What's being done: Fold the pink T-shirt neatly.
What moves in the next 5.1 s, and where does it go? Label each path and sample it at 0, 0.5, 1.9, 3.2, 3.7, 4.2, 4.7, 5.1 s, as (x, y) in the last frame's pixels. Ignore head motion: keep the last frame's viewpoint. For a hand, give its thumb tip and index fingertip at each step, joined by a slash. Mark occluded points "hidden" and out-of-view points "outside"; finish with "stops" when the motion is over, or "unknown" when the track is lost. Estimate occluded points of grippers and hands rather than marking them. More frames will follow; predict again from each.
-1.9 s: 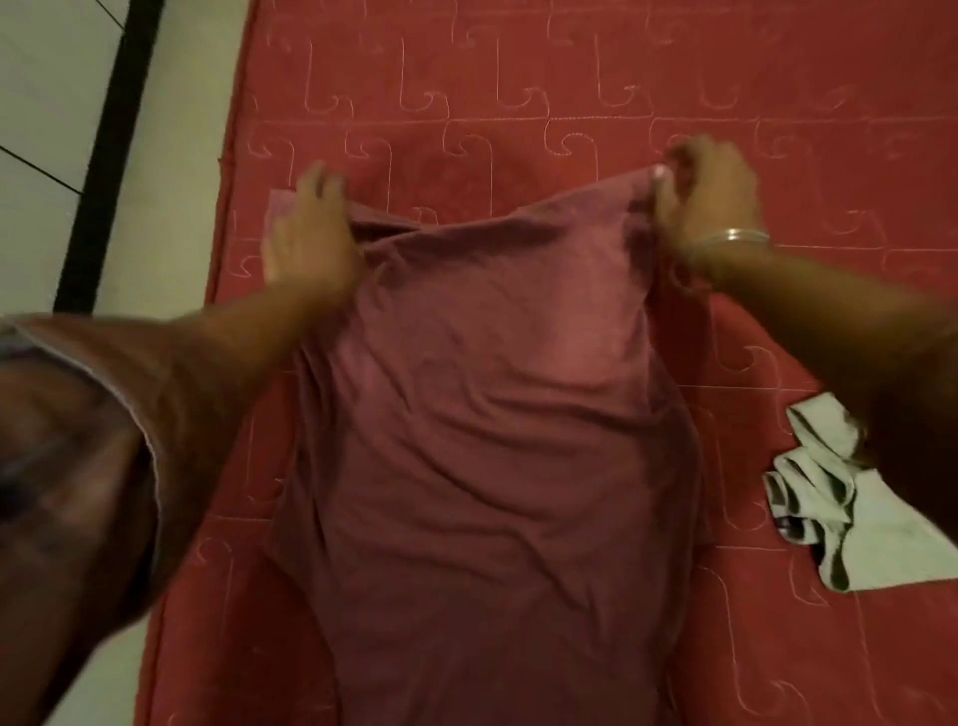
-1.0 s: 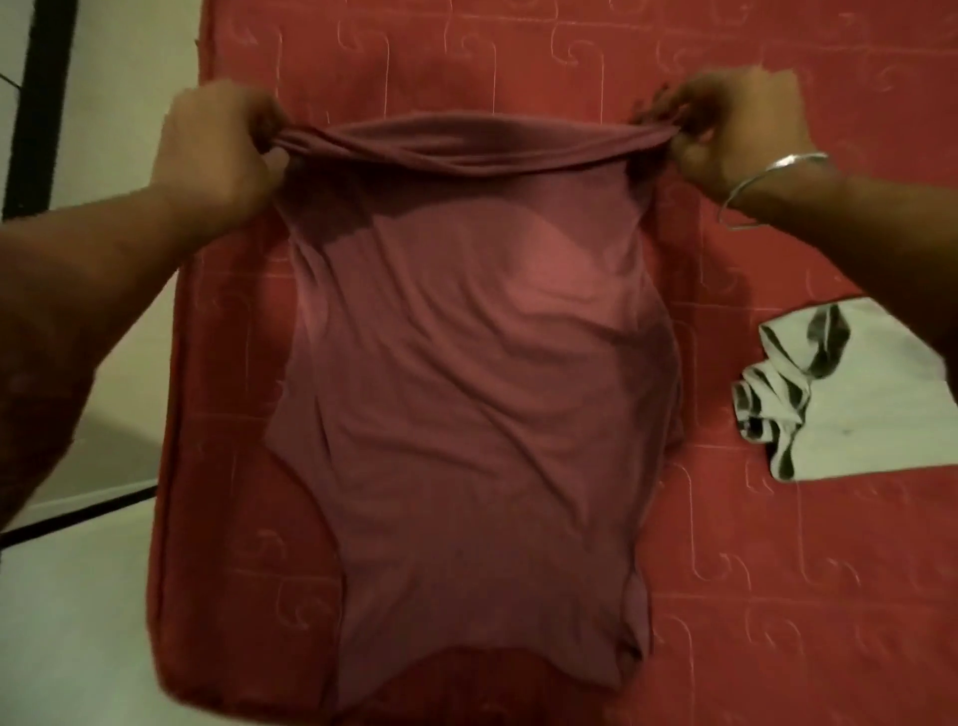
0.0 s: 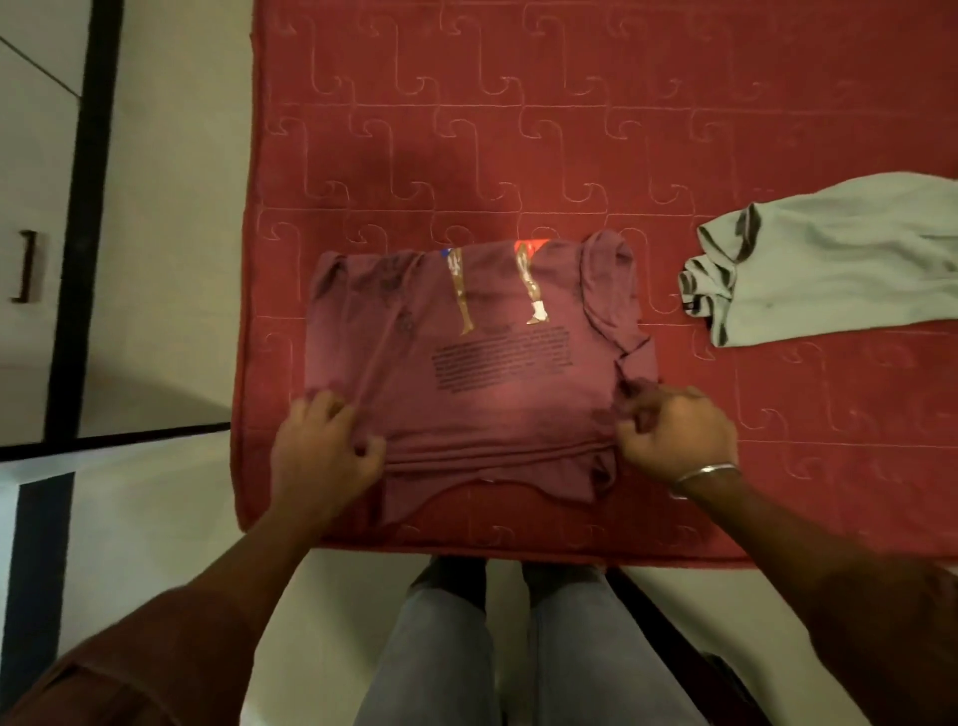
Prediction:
pink printed T-shirt: (479, 367) (527, 378) (424, 348) (426, 362) (431, 366) (413, 225) (444, 327) (450, 321)
left hand: (368, 436)/(356, 426) (606, 246)/(634, 226) (370, 272)/(385, 264) (377, 359)/(342, 334) (381, 353)/(342, 367) (329, 167)/(299, 178) (383, 401)/(376, 401) (457, 351)/(443, 301)
right hand: (626, 423)/(630, 417) (616, 358)/(653, 353) (411, 390)/(430, 376) (482, 351)/(485, 340) (494, 349)/(503, 340) (512, 192)/(521, 188) (527, 372)/(530, 363) (469, 354)/(469, 303)

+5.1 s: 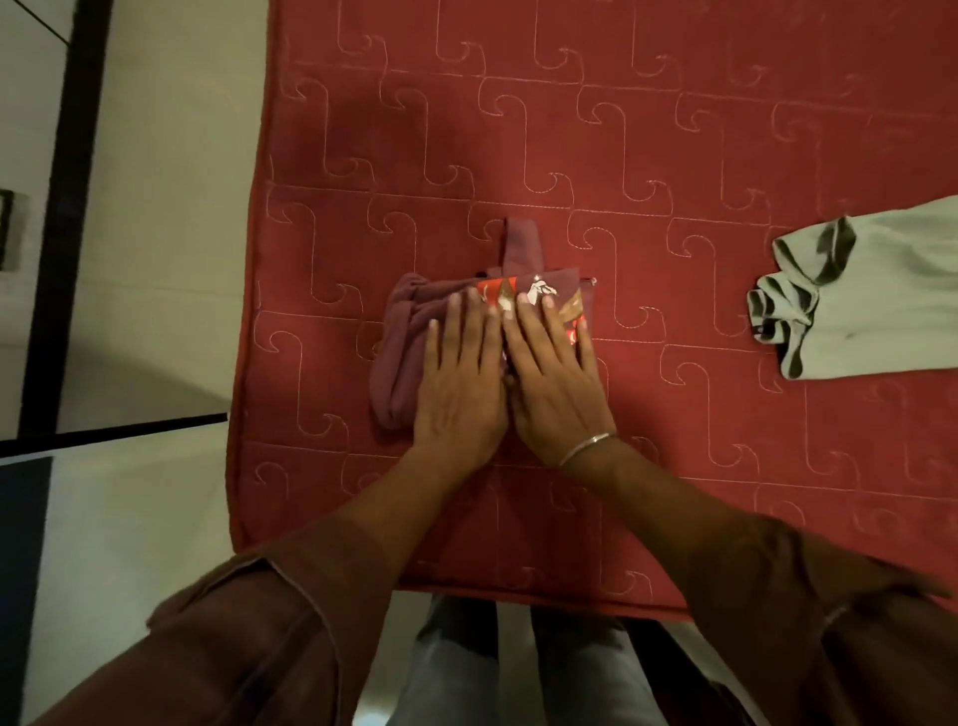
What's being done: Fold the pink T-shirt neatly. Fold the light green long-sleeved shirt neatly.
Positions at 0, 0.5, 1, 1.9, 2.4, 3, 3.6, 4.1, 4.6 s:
light green buttoned shirt: (883, 292) (883, 292) outside outside outside outside outside outside outside
left hand: (497, 368)/(485, 308) (502, 369)/(471, 311) (830, 286)/(835, 261) (909, 137)/(924, 166) (927, 431)/(885, 396) (850, 205)/(864, 179) outside outside (602, 402)/(622, 379)
right hand: (512, 372)/(517, 313) (522, 380)/(551, 317) (843, 355)/(855, 319) outside (949, 332)/(879, 340) (902, 347)/(878, 361) outside outside outside

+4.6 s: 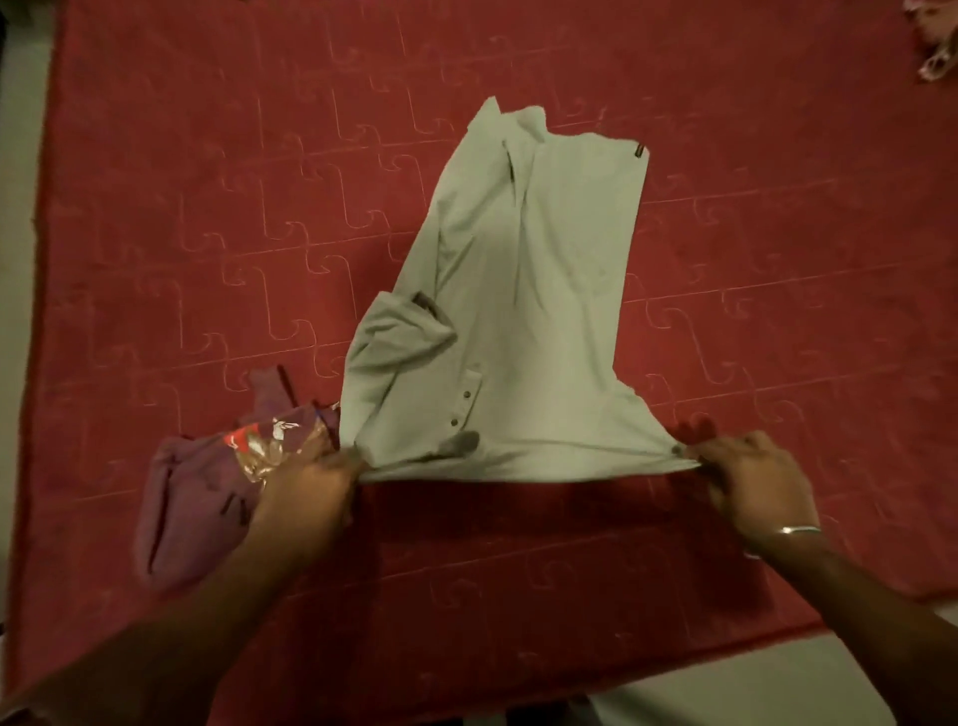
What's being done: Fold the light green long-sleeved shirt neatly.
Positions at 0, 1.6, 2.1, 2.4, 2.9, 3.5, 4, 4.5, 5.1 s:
light green buttoned shirt: (509, 322) (504, 363) (503, 358) (502, 355) (497, 381) (482, 435) (483, 430) (493, 437) (561, 470)
left hand: (336, 520)/(348, 495) (473, 188)/(467, 170) unknown
right hand: (714, 488)/(693, 459) (614, 222)/(623, 207) unknown

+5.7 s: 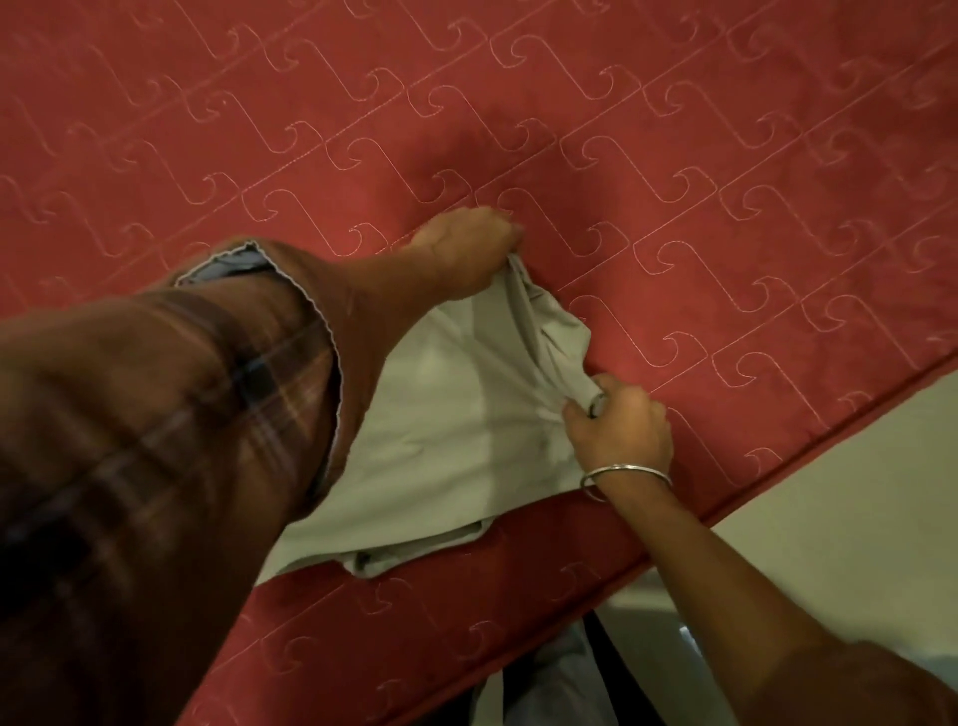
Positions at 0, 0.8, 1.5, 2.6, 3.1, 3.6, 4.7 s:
light green buttoned shirt: (449, 412) (294, 429) (300, 439) (287, 431) (249, 397) (312, 436) (90, 563)
left hand: (488, 248)/(506, 252) (167, 369)/(204, 337) (271, 463)/(229, 422) (231, 404)/(224, 403) (192, 437)/(191, 417) (332, 478)/(291, 427) (99, 606)/(93, 600)
right hand: (566, 400)/(581, 389) (209, 516)/(231, 494) (339, 473)/(351, 416) (337, 396)/(345, 398) (355, 447)/(373, 403) (340, 456)/(340, 399) (107, 527)/(102, 516)

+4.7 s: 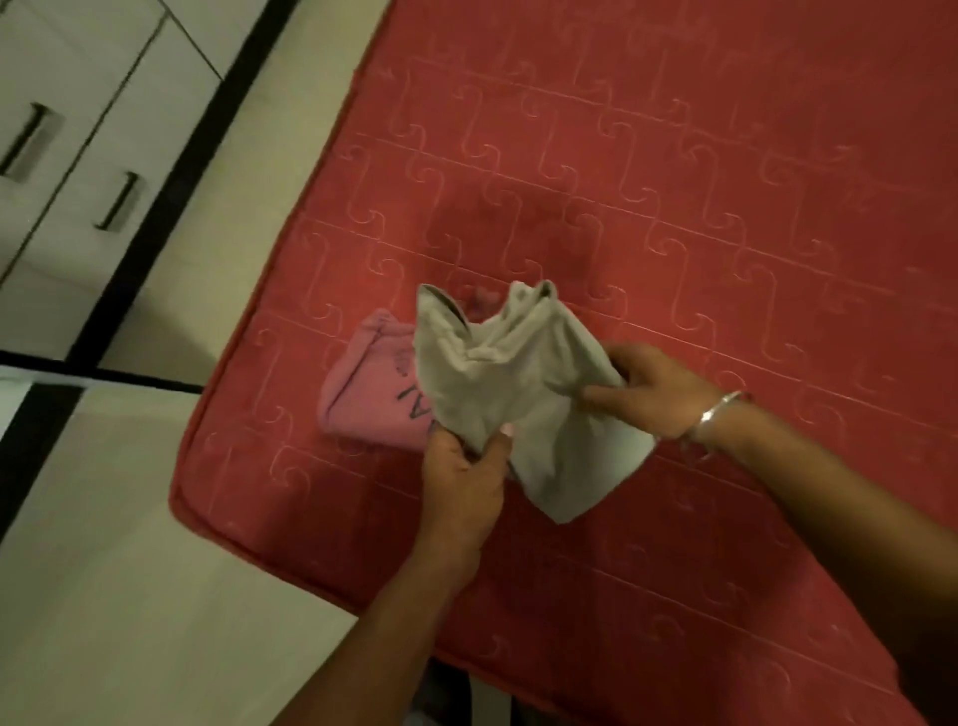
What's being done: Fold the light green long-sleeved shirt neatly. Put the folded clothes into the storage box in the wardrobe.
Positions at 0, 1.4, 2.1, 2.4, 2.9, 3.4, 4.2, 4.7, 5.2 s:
pink printed T-shirt: (386, 386) (483, 315) outside outside hidden hidden hidden hidden hidden
light green buttoned shirt: (524, 397) (428, 390) outside hidden hidden hidden hidden hidden hidden
left hand: (504, 426)/(490, 413) (377, 368)/(360, 369) outside unknown
right hand: (574, 397)/(573, 385) (456, 385)/(485, 400) outside unknown

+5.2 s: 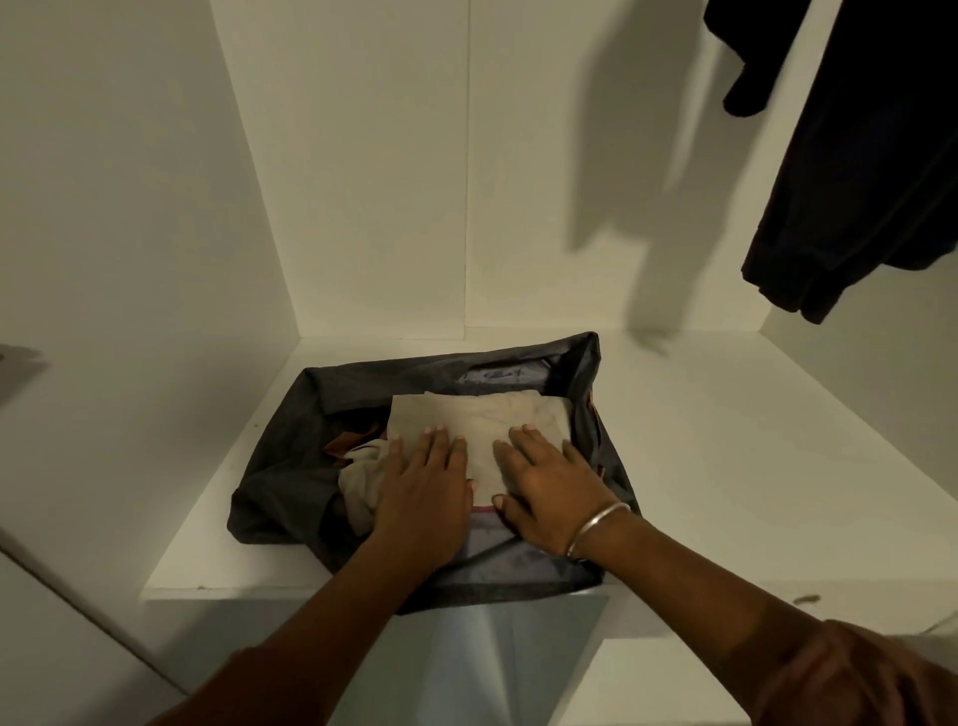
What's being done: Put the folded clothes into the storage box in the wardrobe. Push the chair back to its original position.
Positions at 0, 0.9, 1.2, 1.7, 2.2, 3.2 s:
left hand: (473, 476)/(459, 431) outside outside unknown
right hand: (496, 492)/(502, 439) outside outside unknown

